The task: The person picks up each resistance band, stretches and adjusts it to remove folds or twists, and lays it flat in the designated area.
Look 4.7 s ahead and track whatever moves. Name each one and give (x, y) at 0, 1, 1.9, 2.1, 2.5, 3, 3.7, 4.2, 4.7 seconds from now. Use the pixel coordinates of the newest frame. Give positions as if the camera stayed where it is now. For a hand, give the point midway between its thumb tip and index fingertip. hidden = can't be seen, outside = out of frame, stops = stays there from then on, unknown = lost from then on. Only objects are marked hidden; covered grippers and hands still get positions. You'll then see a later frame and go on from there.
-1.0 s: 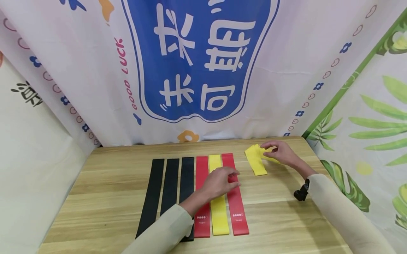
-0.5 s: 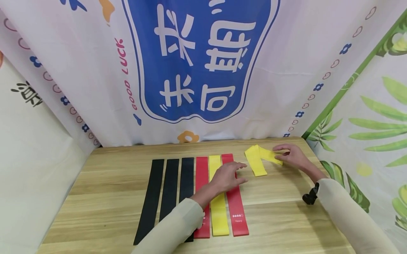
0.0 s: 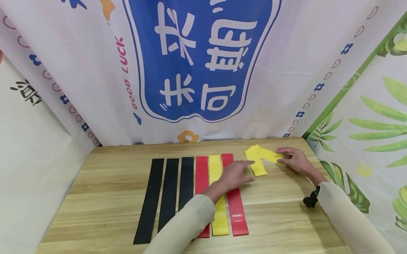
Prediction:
left hand: (249, 170) (253, 173) (252, 173) (251, 172) (251, 171) (248, 164) (242, 159) stops
right hand: (271, 156) (272, 158) (271, 159) (271, 159) (271, 159) (272, 160) (272, 161) (273, 161) (272, 165)

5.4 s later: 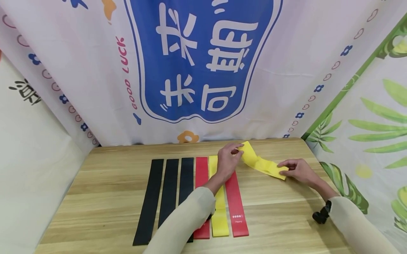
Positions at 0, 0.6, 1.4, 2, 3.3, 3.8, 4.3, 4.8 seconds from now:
yellow resistance band: (259, 164) (258, 171) (256, 171) (253, 181) (249, 190) stops
left hand: (238, 148) (233, 143) (228, 143) (230, 144) (235, 148) stops
right hand: (273, 169) (275, 180) (275, 192) (266, 205) (254, 218) (252, 219) stops

